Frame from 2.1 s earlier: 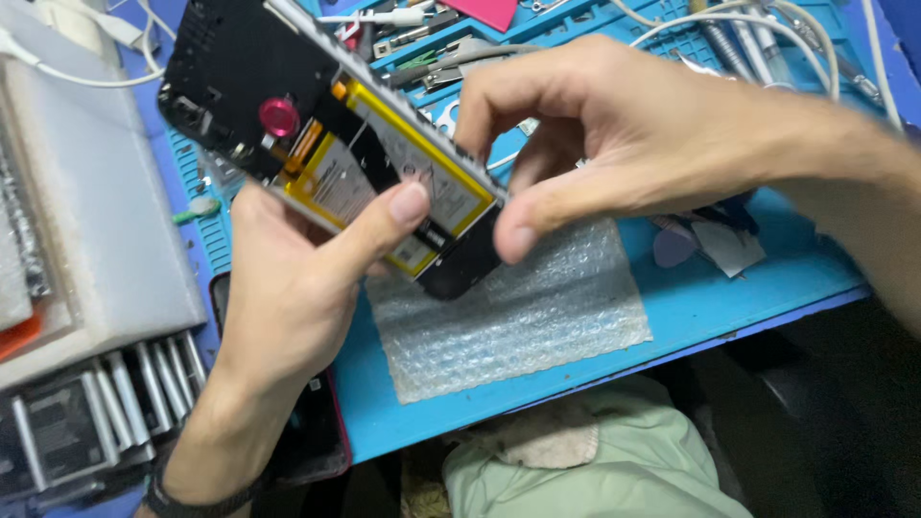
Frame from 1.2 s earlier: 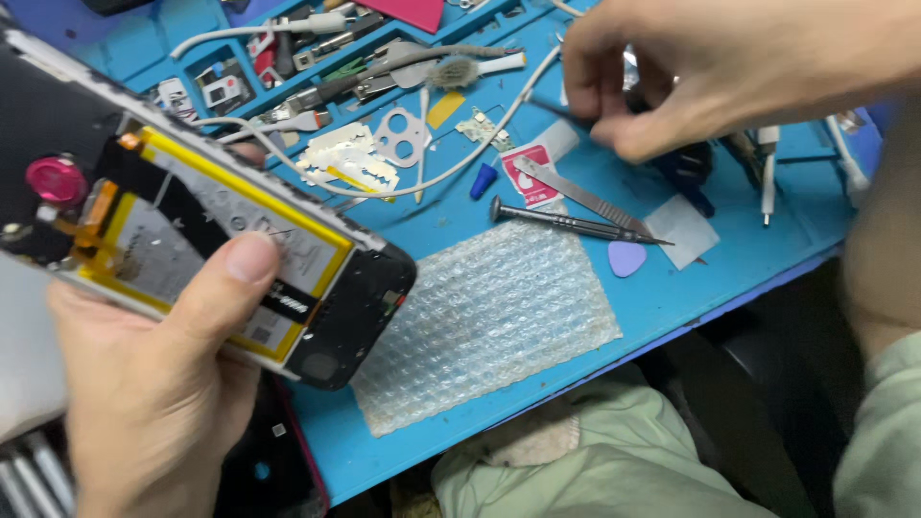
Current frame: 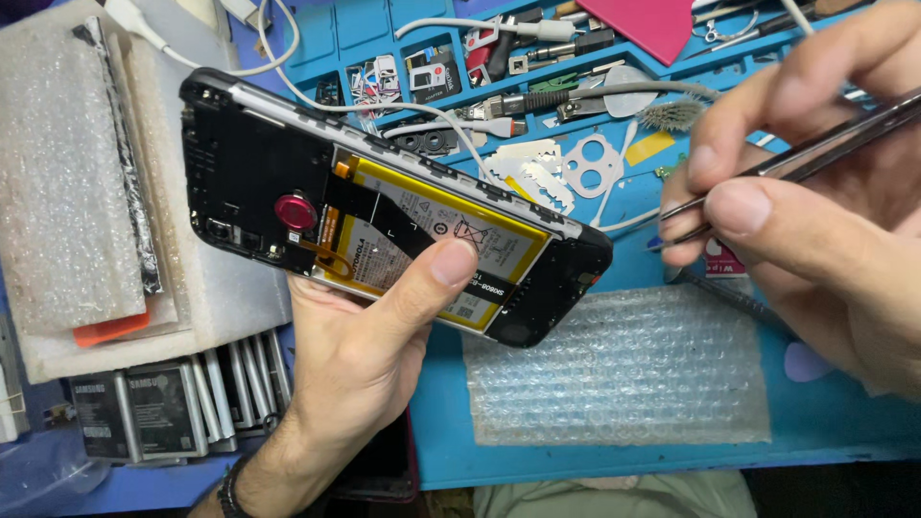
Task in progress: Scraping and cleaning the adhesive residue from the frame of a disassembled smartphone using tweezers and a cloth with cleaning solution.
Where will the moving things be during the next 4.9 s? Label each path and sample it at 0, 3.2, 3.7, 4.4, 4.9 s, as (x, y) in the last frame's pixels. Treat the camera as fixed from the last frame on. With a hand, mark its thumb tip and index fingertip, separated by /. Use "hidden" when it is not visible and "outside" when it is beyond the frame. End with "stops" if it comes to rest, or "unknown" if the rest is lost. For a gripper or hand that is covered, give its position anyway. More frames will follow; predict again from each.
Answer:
disassembled black smartphone: (396, 213) (408, 258) (411, 247) (442, 252) (469, 269)
black curved tweezers: (806, 158) (820, 268) (818, 258) (815, 243) (808, 254)
left hand: (460, 252)/(421, 161) (487, 307)/(473, 258) (504, 304)/(483, 250) (526, 297)/(506, 244) (562, 332)/(549, 281)
right hand: (724, 197)/(783, 99) (741, 280)/(799, 212) unknown

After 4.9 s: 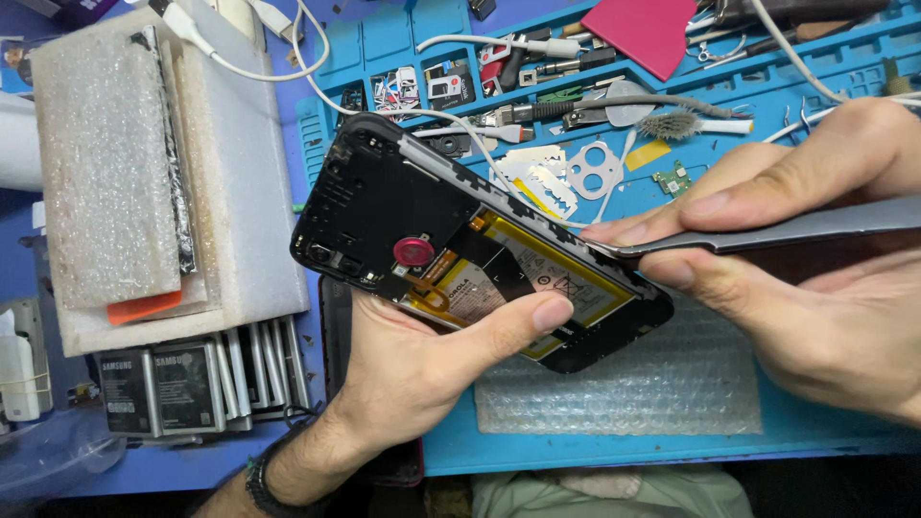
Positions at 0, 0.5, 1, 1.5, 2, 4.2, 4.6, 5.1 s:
disassembled black smartphone: (478, 248) (481, 251) (483, 258) (482, 257) (511, 273) (553, 326) (554, 307) (551, 308)
black curved tweezers: (777, 233) (775, 242) (766, 253) (764, 250) (766, 242) (818, 153) (787, 214) (769, 219)
left hand: (560, 304)/(550, 260) (562, 312)/(554, 263) (563, 318)/(554, 268) (564, 323)/(558, 270) (595, 341)/(591, 288) (603, 369)/(611, 318) (599, 348)/(605, 282) (596, 352)/(608, 285)
right hand: (662, 249)/(709, 210) (668, 250)/(716, 209) (676, 256)/(723, 205) (682, 265)/(722, 209) (666, 252)/(703, 210) (820, 157)/(835, 103) (710, 228)/(754, 170) (711, 235)/(752, 176)

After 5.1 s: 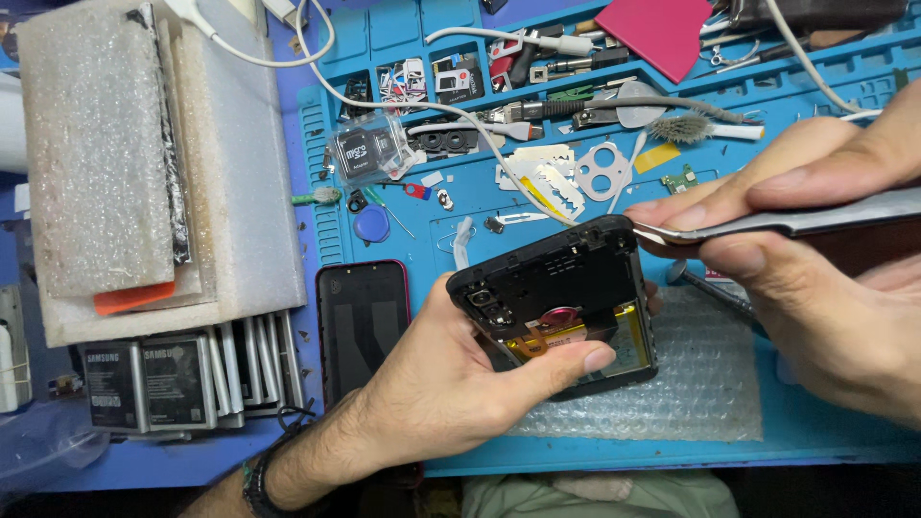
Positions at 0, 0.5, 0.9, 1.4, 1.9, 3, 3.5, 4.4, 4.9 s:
disassembled black smartphone: (564, 307) (563, 301) (569, 307) (583, 313) (588, 315) (593, 315) (589, 309) (612, 321) (603, 328)
black curved tweezers: (794, 222) (786, 173) (795, 165) (812, 151) (815, 158) (838, 147) (817, 129) (823, 128) (719, 177)
left hand: (610, 353)/(623, 285) (608, 344)/(621, 287) (605, 357)/(628, 291) (607, 358)/(613, 329) (609, 359)/(584, 353) (610, 365)/(556, 368) (609, 357)/(592, 350) (613, 375)/(585, 359) (609, 380)/(566, 365)
right hand: (733, 237)/(778, 178) (707, 197)/(767, 140) (712, 190)/(784, 132) (736, 176)/(786, 107) (740, 187)/(797, 121) (782, 173)/(816, 110) (715, 166)/(767, 120) (744, 158)/(770, 102) (605, 226)/(661, 164)

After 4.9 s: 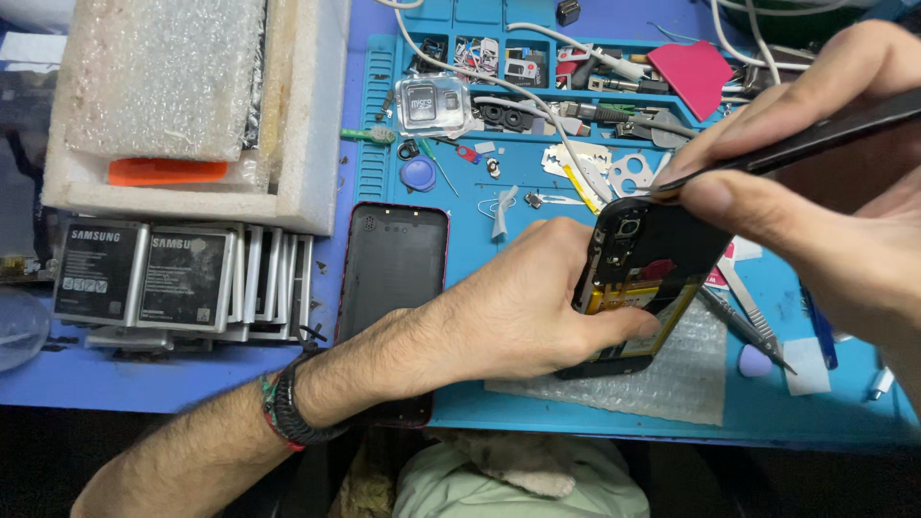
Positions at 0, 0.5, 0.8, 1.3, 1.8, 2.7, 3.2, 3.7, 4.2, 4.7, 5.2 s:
disassembled black smartphone: (651, 279) (663, 287) (659, 288) (665, 292) (676, 242) (623, 256) (619, 258) (620, 260) (620, 262) (612, 264) (613, 267)
black curved tweezers: (799, 147) (820, 156) (783, 170) (781, 173) (844, 132) (840, 237) (832, 243) (822, 255) (814, 237) (790, 239) (772, 238)
left hand: (648, 324)/(609, 310) (654, 336)/(615, 323) (652, 338)/(606, 322) (655, 337)/(605, 325) (618, 290)/(658, 175) (588, 249)/(604, 224) (588, 257)/(605, 222) (585, 259)/(607, 226) (583, 260)/(603, 224) (582, 261)/(610, 227) (578, 265)/(608, 227)
right hand: (691, 180)/(750, 135) (743, 167)/(773, 132) (690, 197)/(745, 143) (694, 187)/(744, 145) (840, 141)/(838, 122) (761, 249)/(782, 226) (752, 248)/(784, 231) (759, 254)/(803, 228) (747, 239)/(711, 232) (724, 230)/(752, 225) (687, 235)/(731, 215)

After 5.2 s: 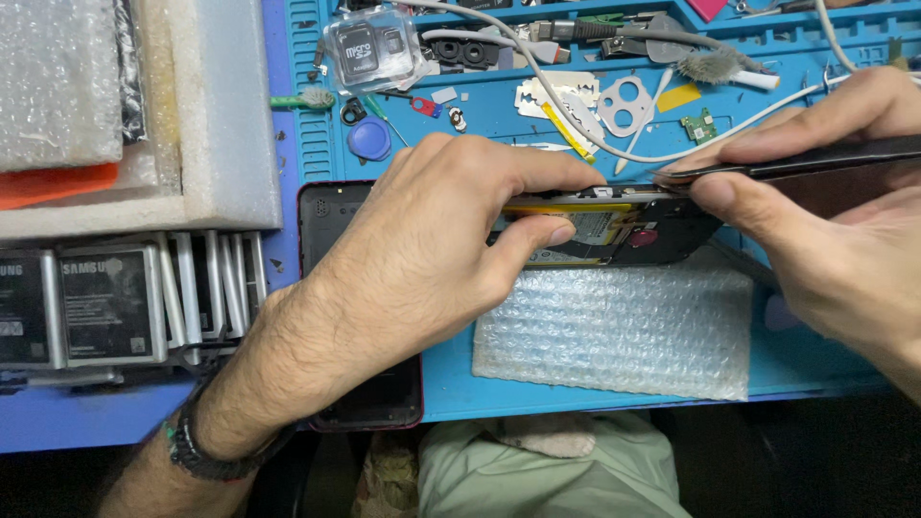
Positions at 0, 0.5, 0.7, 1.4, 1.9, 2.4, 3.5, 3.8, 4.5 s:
disassembled black smartphone: (607, 227) (607, 225) (609, 223) (610, 225) (616, 226) (605, 227) (586, 234) (650, 272) (641, 288)
black curved tweezers: (806, 164) (837, 159) (843, 152) (835, 142) (821, 143) (789, 142) (765, 145) (820, 204) (809, 218)
left hand: (566, 230)/(597, 179) (564, 223)/(594, 177) (564, 223)/(594, 177) (564, 225)/(594, 175) (568, 226)/(600, 178) (564, 231)/(586, 190) (532, 241)/(529, 197) (608, 285)/(594, 246) (574, 295)/(572, 268)
right hand: (697, 173)/(752, 140) (761, 181)/(749, 153) (765, 175)/(791, 124) (743, 167)/(706, 163) (742, 167)/(699, 167) (693, 153)/(738, 125) (658, 165)/(712, 136) (726, 204)/(702, 199) (664, 238)/(697, 213)

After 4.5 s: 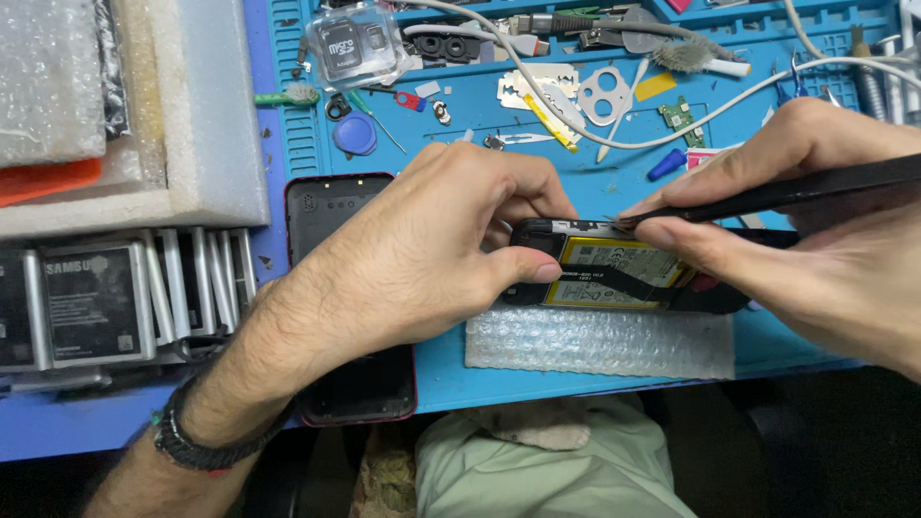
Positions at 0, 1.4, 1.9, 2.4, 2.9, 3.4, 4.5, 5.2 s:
disassembled black smartphone: (627, 268) (613, 275) (621, 275) (641, 270) (596, 212) (557, 199) (584, 230) (573, 238)
black curved tweezers: (784, 191) (701, 155) (746, 166) (795, 166) (843, 92) (904, 69) (914, 36) (853, 71)
left hand: (563, 278)/(560, 251) (542, 283)/(566, 160) (550, 284)/(567, 167) (564, 281)/(568, 198) (597, 124)/outside (633, 142)/(578, 109) (675, 181)/(593, 164) (671, 208)/(585, 185)
right hand: (648, 218)/(678, 193) (578, 218)/(614, 189) (629, 220)/(662, 186) (698, 215)/(719, 195) (725, 142)/(751, 99) (798, 81)/(831, 29) (788, 77)/outside (760, 96)/(818, 16)

